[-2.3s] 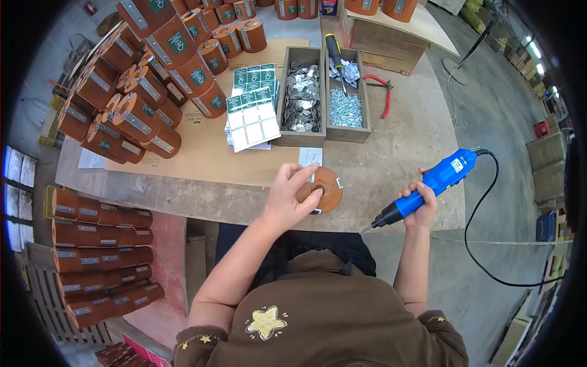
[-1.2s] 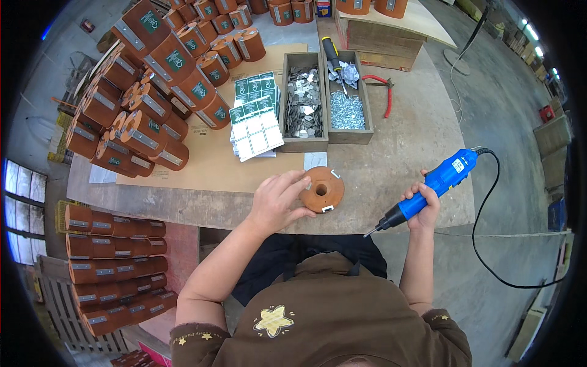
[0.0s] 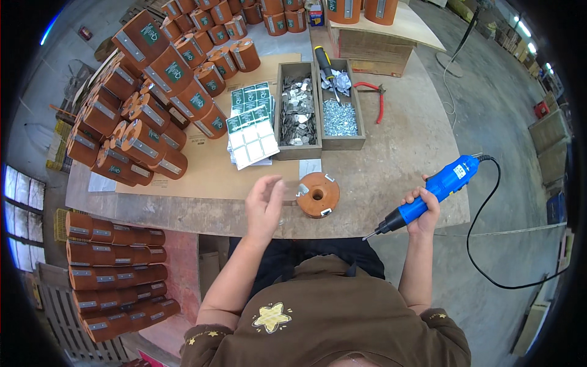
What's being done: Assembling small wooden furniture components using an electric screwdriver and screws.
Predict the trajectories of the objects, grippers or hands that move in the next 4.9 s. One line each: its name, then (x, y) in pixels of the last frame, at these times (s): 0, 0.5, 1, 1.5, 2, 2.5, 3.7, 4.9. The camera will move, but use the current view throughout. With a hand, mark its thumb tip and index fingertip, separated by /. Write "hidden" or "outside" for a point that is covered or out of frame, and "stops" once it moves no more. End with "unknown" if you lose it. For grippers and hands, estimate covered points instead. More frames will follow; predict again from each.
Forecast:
blue electric screwdriver: (433, 193) (457, 207) (472, 209) (472, 201) (468, 198) (476, 205) (478, 200) hidden
left hand: (287, 187)/(284, 182) (365, 243)/(364, 237) (336, 130)/(337, 129) (336, 129)/(334, 128) (296, 128)/(298, 124) (341, 125)/(340, 119) (351, 122)/(348, 120) (340, 127)/(337, 124)
right hand: (423, 190)/(424, 175) (465, 207)/(465, 170) (476, 212)/(476, 178) (471, 204)/(473, 173) (467, 199)/(469, 166) (468, 208)/(475, 177) (470, 203)/(476, 174) unknown

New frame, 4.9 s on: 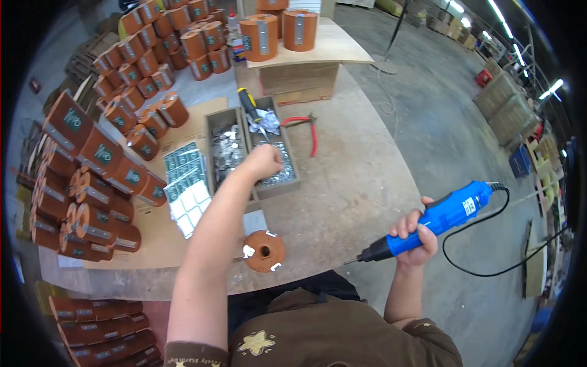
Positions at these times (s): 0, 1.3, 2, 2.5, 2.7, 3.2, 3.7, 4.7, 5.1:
blue electric screwdriver: hidden (388, 263) (402, 298) (413, 267) (428, 251) (429, 247) (435, 247) (445, 246) (443, 246)
brown wooden cylinder with center hole: (264, 250) (264, 250) (264, 250) (264, 250) (264, 250) (271, 246) stops
small silver screw: hidden (270, 280) (293, 289) (289, 300) (302, 275) (303, 273) (312, 278) (333, 258) (333, 259)
left hand: (281, 168)/(278, 165) (264, 282)/(272, 278) (283, 286)/(291, 288) (293, 298)/(283, 269) (283, 274)/(232, 249) (286, 262)/(253, 243) (282, 268)/(257, 241) (244, 167)/(245, 160) (240, 164)/(238, 160)

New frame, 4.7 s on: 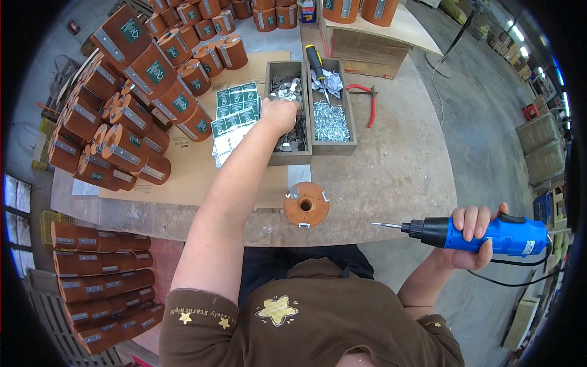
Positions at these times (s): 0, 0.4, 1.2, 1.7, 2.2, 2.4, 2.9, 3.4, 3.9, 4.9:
blue electric screwdriver: (482, 235) (480, 236) (465, 244) (436, 238) (431, 230) (427, 230) (424, 227) (416, 228) (414, 202) (402, 207)
brown wooden cylinder with center hole: (305, 205) (305, 205) (311, 201) (316, 203) (315, 203) (315, 202) (317, 201) (317, 202) (313, 195) (323, 200)
small silver screw: (376, 224) (375, 226) (347, 240) (308, 235) (309, 235) (307, 237) hidden hidden hidden hidden
small metal tab plate: hidden hidden (306, 221) (315, 225) (315, 225) (315, 224) (317, 223) (316, 226) (311, 219) (319, 225)
left hand: (291, 121)/(294, 114) (292, 114)/(291, 110) (301, 231)/(304, 215) (313, 232)/(312, 220) unknown
right hand: (486, 245)/(505, 198) (489, 248)/(507, 200) (473, 258)/(495, 199) (415, 247)/(444, 182) (390, 236)/(425, 173) (379, 235)/(415, 169) (357, 230)/(398, 174) (333, 236)/(364, 178) (319, 226)/(338, 172) (339, 220)/(370, 173)

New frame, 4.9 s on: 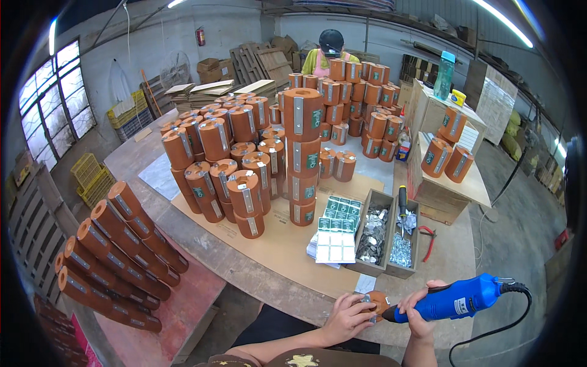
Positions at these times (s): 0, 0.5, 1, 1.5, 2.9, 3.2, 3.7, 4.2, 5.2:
blue electric screwdriver: (445, 303) (446, 303) (445, 305) (446, 303) (450, 301) (449, 300) (449, 299) (445, 299) (466, 298)
right hand: (405, 307)/(432, 282) (404, 307)/(432, 282) (403, 311)/(430, 285) (401, 309)/(428, 282) (406, 310)/(433, 277) (407, 308)/(432, 276) (406, 308)/(429, 279) (402, 308)/(425, 279) (454, 300)/(471, 269)

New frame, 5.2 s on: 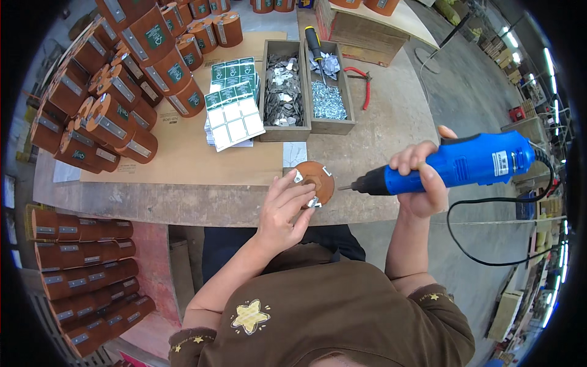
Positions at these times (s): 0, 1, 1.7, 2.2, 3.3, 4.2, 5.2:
blue electric screwdriver: (447, 167) (409, 171) (401, 176) (401, 175) (487, 207) (481, 235) (490, 220)
brown wooden cylinder with center hole: (312, 183) (328, 185) (326, 178) stops
small silver screw: hidden hidden hidden hidden (343, 174) (361, 204) (389, 198)
small metal tab plate: (313, 202) (333, 170) (334, 164) stops
left hand: (309, 211)/(311, 195) (307, 202)/(322, 190) (326, 116)/(330, 107) (332, 109)/(332, 106) (333, 173)/(341, 176) (355, 194)/(356, 203) (275, 96)/(275, 91)
right hand: (429, 170)/(443, 121) (405, 168)/(406, 154) (398, 171)/(395, 158) (397, 171)/(395, 158) (501, 218)/(518, 172) (472, 257)/(521, 205) (498, 236)/(521, 195)

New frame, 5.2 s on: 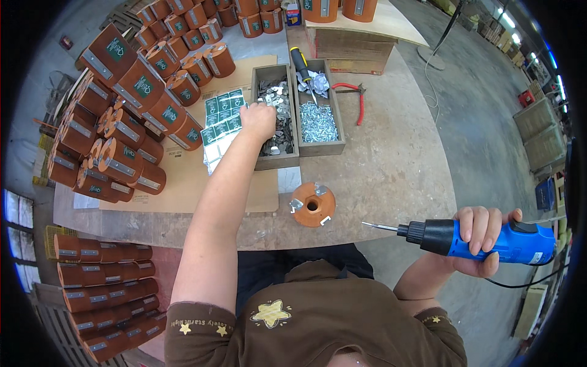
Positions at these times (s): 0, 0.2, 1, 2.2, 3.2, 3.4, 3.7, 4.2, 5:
blue electric screwdriver: (483, 240) (482, 243) (482, 249) (478, 249) (472, 250) (472, 251) (466, 252) (435, 229) (415, 215)
small silver screw: (368, 224) (367, 225) (366, 230) (359, 235) (352, 236) (353, 238) (345, 240) (315, 232) hidden
small metal tab plate: (320, 190) (320, 190) (320, 190) (320, 190) (334, 202) stops
left hand: (269, 123)/(269, 118) (270, 126)/(268, 122) (288, 144)/(285, 141) (323, 228)/(323, 222) (315, 233)/(323, 219) (312, 230)/(319, 215) (318, 232)/(320, 216) stops
right hand: (493, 259)/(522, 207) (492, 261)/(522, 207) (492, 269)/(523, 215) (488, 265)/(517, 209) (482, 267)/(512, 210) (481, 270)/(512, 214) (473, 269)/(505, 208) (411, 237)/(446, 174) (343, 227)/(377, 159)

